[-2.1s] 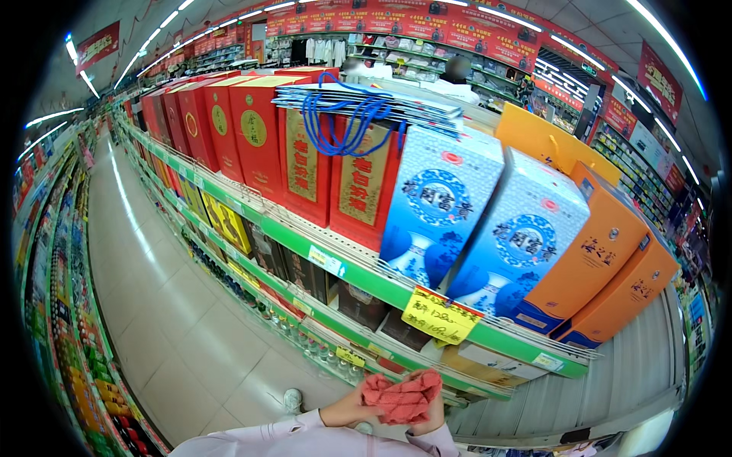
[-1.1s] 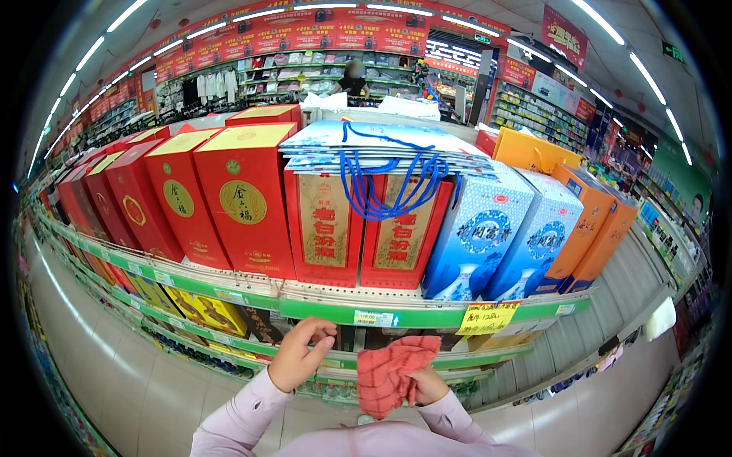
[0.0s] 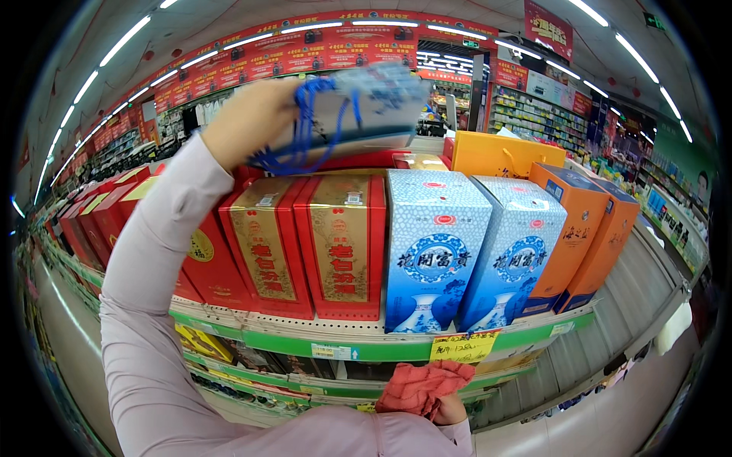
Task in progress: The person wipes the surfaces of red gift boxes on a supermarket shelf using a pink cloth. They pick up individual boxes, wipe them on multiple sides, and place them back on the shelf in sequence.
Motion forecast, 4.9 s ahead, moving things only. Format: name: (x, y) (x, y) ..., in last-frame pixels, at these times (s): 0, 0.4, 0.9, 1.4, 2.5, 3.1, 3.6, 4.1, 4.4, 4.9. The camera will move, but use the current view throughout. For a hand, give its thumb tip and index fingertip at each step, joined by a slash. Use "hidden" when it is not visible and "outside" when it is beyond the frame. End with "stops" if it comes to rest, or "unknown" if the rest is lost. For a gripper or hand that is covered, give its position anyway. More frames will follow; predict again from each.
pink cloth: (421, 387) (428, 382) (433, 383) (444, 387) (428, 394) (359, 382) (239, 365) (316, 354) (258, 330) (221, 252)
stack of blue gift bags: (349, 114) (346, 60) (380, 88) (377, 142) (340, 174) stops
red gift box with gold top and gold medallion: (207, 251) (207, 251) (207, 251) (207, 251) (207, 251) (207, 251) (218, 240) (211, 264) (205, 264) (215, 231)
left hand: (295, 107)/(302, 91) (285, 51)/(287, 33) (352, 87)/(352, 79) (347, 168)/(354, 148) (277, 174)/(287, 132) (145, 217)/(146, 197) (193, 181)/(206, 165) (180, 219)/(200, 175) (166, 242)/(192, 178) (178, 217)/(213, 170)
right hand: (432, 385)/(425, 371) (437, 382)/(431, 365) (439, 380)/(433, 364) (434, 384)/(425, 369) (421, 389)/(410, 380) (353, 363)/(343, 355) (243, 361)/(239, 353) (328, 374)/(340, 352) (239, 331)/(281, 309) (210, 300)/(195, 264)

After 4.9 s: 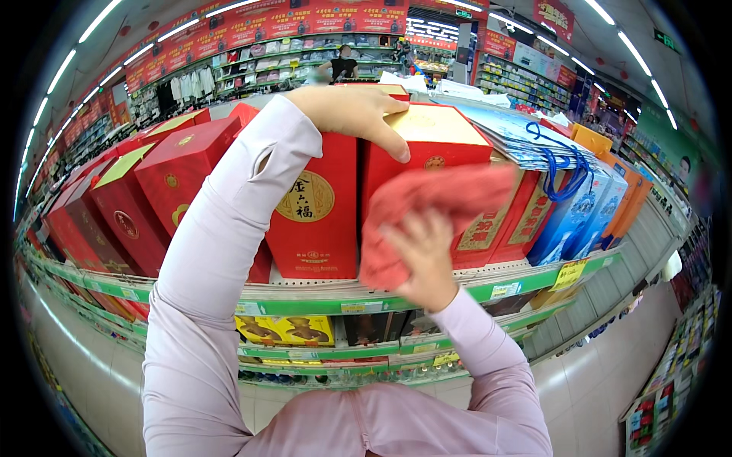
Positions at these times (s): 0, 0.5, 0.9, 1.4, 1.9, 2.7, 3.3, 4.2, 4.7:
pink cloth: (421, 208) (439, 195) (451, 169) (445, 166) (444, 265) (480, 295) (456, 224) (382, 267) (382, 264)
red gift box with gold top and gold medallion: (417, 183) (410, 181) (414, 210) (405, 210) (419, 225) (453, 231) (407, 198) (422, 196) (427, 196)
left hand: (403, 162)/(400, 110) (396, 169)/(396, 111) (399, 175)/(398, 111) (404, 173)/(411, 112) (373, 220)/(412, 122) (416, 219)/(486, 54) (377, 120)/(388, 85) (410, 124)/(403, 95) (416, 127)/(407, 109)
right hand: (385, 272)/(382, 228) (406, 218)/(436, 188) (471, 146)/(466, 128) (435, 194)/(434, 154) (432, 264)/(471, 230) (498, 260)/(520, 206) (388, 246)/(464, 209) (350, 296)/(349, 288) (353, 298)/(348, 274)

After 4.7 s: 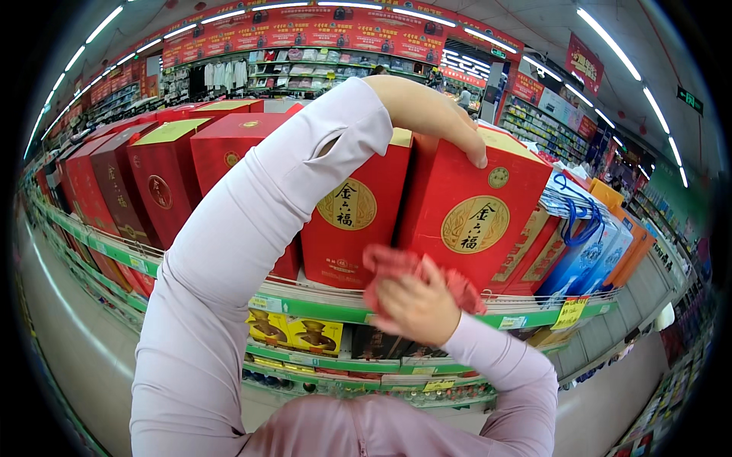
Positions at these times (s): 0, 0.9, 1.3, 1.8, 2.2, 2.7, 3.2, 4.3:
pink cloth: (414, 280) (428, 315) (462, 282) (452, 288) (471, 302) (383, 296) (355, 294) (389, 217)
red gift box with gold top and gold medallion: (472, 224) (463, 241) (494, 236) (466, 236) (465, 228) stops
red gift box with gold top and gold medallion: (347, 208) (347, 208) (347, 208) (347, 208) (347, 208) (351, 212) (344, 242) (342, 213)
left hand: (481, 165)/(465, 145) (464, 189)/(474, 130) (459, 200)/(500, 122) (444, 189)/(456, 148) (438, 131)/(426, 111) (362, 138)/(340, 118) (304, 226)/(342, 135) (318, 137)/(334, 113)
right hand: (381, 308)/(382, 285) (404, 322)/(462, 298) (452, 274)/(502, 249) (447, 284)/(486, 257) (467, 309)/(509, 292) (379, 306)/(409, 267) (353, 281)/(396, 252) (384, 190)/(449, 174)

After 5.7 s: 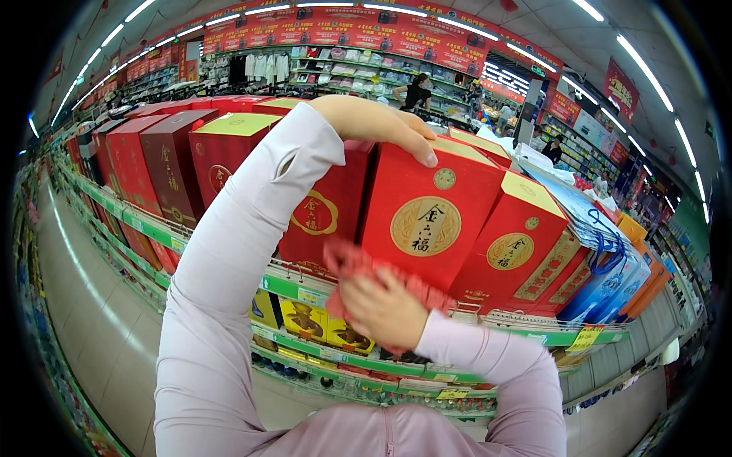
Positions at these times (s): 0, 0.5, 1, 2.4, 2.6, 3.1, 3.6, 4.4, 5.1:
pink cloth: (372, 280) (452, 241) (366, 314) (419, 299) (428, 312) (422, 338) (368, 375) (348, 323) (311, 169)
red gift box with gold top and gold medallion: (426, 226) (419, 229) (427, 229) (452, 225) (440, 230) (424, 229) stops
left hand: (424, 164)/(418, 141) (413, 165)/(412, 139) (409, 166)/(412, 133) (415, 174)/(451, 124) (417, 180)/(441, 139) (406, 183)/(427, 149) (391, 138)/(387, 102) (297, 134)/(313, 112) (287, 166)/(319, 139)
right hand: (359, 317)/(348, 290) (462, 227)/(499, 186) (347, 334)/(327, 314) (439, 265)/(418, 264) (444, 279)/(417, 269) (411, 313)/(400, 298) (337, 375)/(326, 351) (313, 291)/(318, 283) (300, 123)/(320, 130)

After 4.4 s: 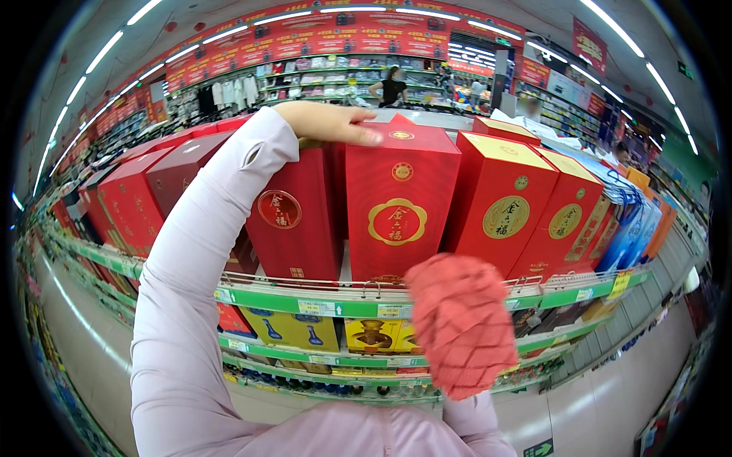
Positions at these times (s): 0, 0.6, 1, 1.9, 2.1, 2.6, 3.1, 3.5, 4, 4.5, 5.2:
pink cloth: (461, 323) (393, 178) (417, 169) (398, 204) (385, 213) (396, 278) (421, 277) (412, 193) (440, 253) (430, 178) (392, 218)
left hand: (377, 141)/(367, 118) (367, 177)/(386, 145) (370, 179)/(375, 137) (391, 167)/(390, 128) (399, 159)/(394, 127) (388, 169)/(387, 127) (390, 169)/(391, 127) (382, 167)/(388, 126) unknown
right hand: (419, 302)/(418, 293) (375, 129)/(392, 136) (419, 133)/(431, 140) (410, 207)/(397, 189) (379, 230)/(367, 211) (392, 293)/(386, 288) (410, 286)/(408, 279) (423, 206)/(415, 191) (415, 271)/(437, 248) (419, 192)/(444, 153) (381, 247)/(369, 229)

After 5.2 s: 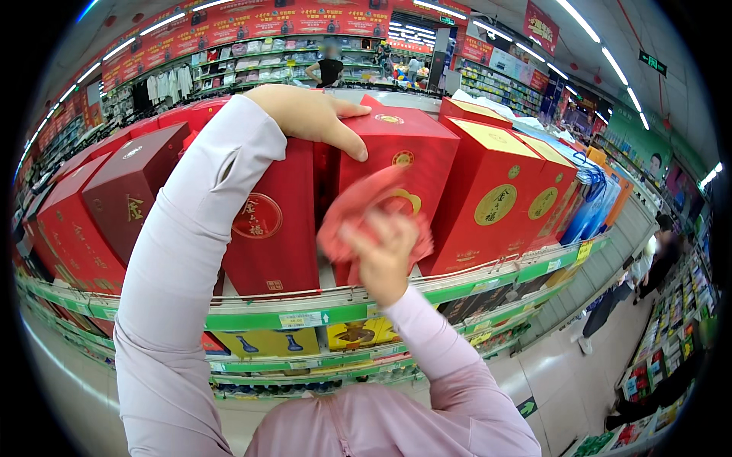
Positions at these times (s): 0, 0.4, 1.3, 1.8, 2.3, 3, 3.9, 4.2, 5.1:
pink cloth: (368, 214) (475, 174) (440, 279) (445, 264) (464, 267) (414, 331) (268, 161) (269, 283) (294, 206)
dark red gift box with yellow top and round red emblem: (264, 216) (264, 216) (264, 216) (264, 216) (264, 216) (264, 216) (249, 225) (260, 209) (243, 199)
left hand: (357, 159)/(359, 110) (357, 159)/(361, 110) (365, 157)/(362, 109) (355, 162)/(360, 111) (346, 167)/(351, 112) (198, 120)/(202, 115) (239, 145)/(251, 138) (255, 144)/(251, 124) (233, 158)/(233, 139)
right hand: (358, 246)/(346, 229) (484, 179)/(498, 168) (448, 296)/(449, 272) (467, 260)/(487, 230) (478, 264)/(482, 241) (419, 310)/(393, 303) (266, 183)/(259, 140) (284, 305)/(271, 302) (270, 256)/(265, 245)

